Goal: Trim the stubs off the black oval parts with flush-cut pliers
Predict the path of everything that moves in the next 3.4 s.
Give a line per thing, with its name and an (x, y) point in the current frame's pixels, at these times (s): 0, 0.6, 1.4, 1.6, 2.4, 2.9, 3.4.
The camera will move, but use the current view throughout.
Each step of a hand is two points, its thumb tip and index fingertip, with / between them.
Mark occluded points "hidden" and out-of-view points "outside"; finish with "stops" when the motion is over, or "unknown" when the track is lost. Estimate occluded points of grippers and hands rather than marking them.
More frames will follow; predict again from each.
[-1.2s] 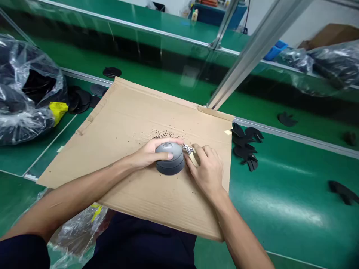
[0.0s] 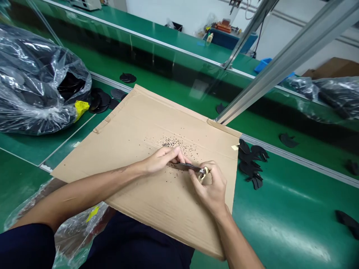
flush-cut pliers with cream handles: (203, 174) (202, 169) (195, 176) (196, 175) (206, 173) (210, 170) (210, 168)
black oval part assembly: (186, 166) (183, 119) (172, 91) stops
curved black part with stem: (220, 108) (220, 108) (223, 106) (218, 104) (189, 165) (196, 163) (195, 159)
clear plastic bag of black parts: (40, 82) (40, 82) (40, 82) (40, 82) (40, 82) (7, 74) (10, 75)
left hand: (185, 151)/(184, 164) (188, 117)/(190, 115) (219, 110)/(222, 107) (213, 105)/(213, 101) (143, 118)/(145, 119) (76, 80)/(82, 79) (61, 78)/(60, 68)
right hand: (193, 168)/(199, 173) (198, 166)/(199, 159) (197, 177)/(192, 161) (199, 176)/(193, 160) (194, 167)/(193, 167) (202, 163)/(200, 167) (199, 160)/(198, 162)

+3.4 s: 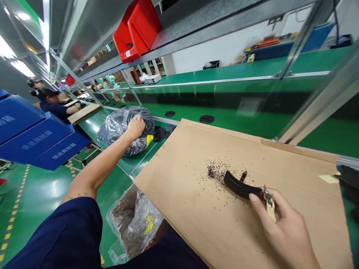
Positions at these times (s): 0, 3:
left hand: (141, 128)/(141, 123) (159, 142)/(164, 139)

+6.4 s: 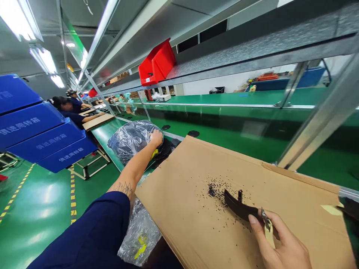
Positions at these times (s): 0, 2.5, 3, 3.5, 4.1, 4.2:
flush-cut pliers with cream handles: (268, 229) (271, 228) (267, 226) (263, 223) (265, 229) (265, 228)
bunch of black oval parts: hidden (167, 150) (167, 150) (169, 153) (174, 154) (175, 152)

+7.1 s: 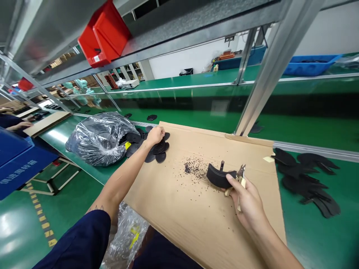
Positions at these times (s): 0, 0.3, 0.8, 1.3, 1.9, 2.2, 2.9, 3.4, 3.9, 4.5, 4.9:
flush-cut pliers with cream handles: (241, 182) (240, 182) (230, 185) (223, 186) (223, 189) (224, 191) (222, 193) (222, 193) (224, 193) (225, 191) (232, 190)
curved black part with stem: (220, 178) (219, 179) (212, 191) (208, 190) (204, 182) (206, 184) (207, 186) (206, 187) (205, 185) (201, 192) (205, 187)
black oval part: (165, 136) (172, 130) (203, 175) (203, 180) (198, 175) (199, 178) (202, 181) (202, 182) (200, 180) (198, 186) (201, 180)
left hand: (165, 134)/(164, 132) (172, 127)/(172, 126) (203, 174)/(207, 165) (205, 180)/(212, 174) (205, 182)/(209, 176) (206, 186)/(212, 177) (206, 187)/(214, 180) (204, 187)/(214, 181) (196, 176)/(213, 177) (205, 186)/(209, 188) (201, 177)/(213, 177)
right hand: (224, 170)/(228, 176) (224, 170)/(227, 176) (214, 178)/(214, 179) (205, 182)/(206, 178) (207, 183)/(209, 185) (209, 182)/(211, 184) (208, 185)/(209, 184) (207, 186)/(210, 187) (207, 184)/(210, 186) (208, 186)/(210, 185) (214, 180)/(219, 186)

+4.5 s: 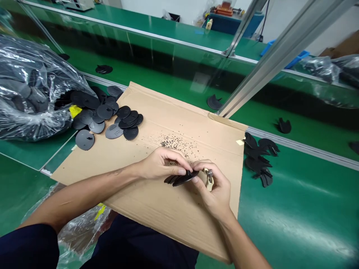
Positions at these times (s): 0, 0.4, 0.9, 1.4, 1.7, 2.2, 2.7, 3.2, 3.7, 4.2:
flush-cut pliers with cream handles: (209, 179) (216, 176) (223, 164) (222, 173) (233, 165) (195, 170) (193, 171) (192, 171) (201, 163) (198, 162)
curved black part with stem: (183, 179) (188, 172) (175, 165) (182, 217) (171, 156) (168, 157) (167, 157) (167, 158) (166, 162) (173, 147)
black oval part: (183, 176) (187, 168) (178, 160) (181, 205) (174, 153) (172, 153) (171, 154) (171, 155) (171, 158) (174, 144)
left hand: (189, 173)/(192, 173) (186, 164)/(198, 161) (180, 162)/(189, 153) (184, 206)/(200, 202) (178, 153)/(184, 146) (175, 150)/(186, 143) (174, 150)/(185, 144) (175, 151)/(185, 145) (176, 156)/(186, 149) (175, 142)/(176, 134)
right hand: (192, 172)/(193, 170) (199, 165)/(202, 170) (228, 153)/(213, 157) (198, 170)/(214, 156) (213, 156)/(219, 148) (188, 172)/(192, 153) (187, 172)/(188, 158) (187, 173)/(187, 160) (195, 164)/(196, 157) (196, 162)/(198, 153)

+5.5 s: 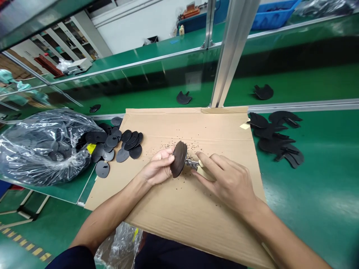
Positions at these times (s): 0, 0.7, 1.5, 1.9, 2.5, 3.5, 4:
flush-cut pliers with cream handles: (199, 168) (204, 159) (209, 160) (203, 170) (205, 167) (224, 159) (213, 162)
curved black part with stem: (179, 161) (183, 170) (183, 162) (180, 166) (156, 95) (141, 99) (141, 99)
black oval part: (179, 158) (180, 161) (178, 158) (177, 165) (156, 94) (140, 98) (140, 98)
curved black part with stem: (183, 99) (183, 99) (183, 99) (183, 99) (183, 99) (186, 110) (183, 176)
left hand: (177, 157)/(179, 152) (181, 159)/(186, 146) (184, 159)/(184, 151) (183, 151)/(191, 155) (157, 97)/(163, 96) (187, 114)/(181, 109) (142, 137)/(145, 135)
right hand: (195, 167)/(197, 156) (201, 158)/(204, 151) (197, 163)/(199, 156) (204, 166)/(201, 167) (207, 162)/(201, 157) (210, 154)/(209, 142) (196, 159)/(200, 159)

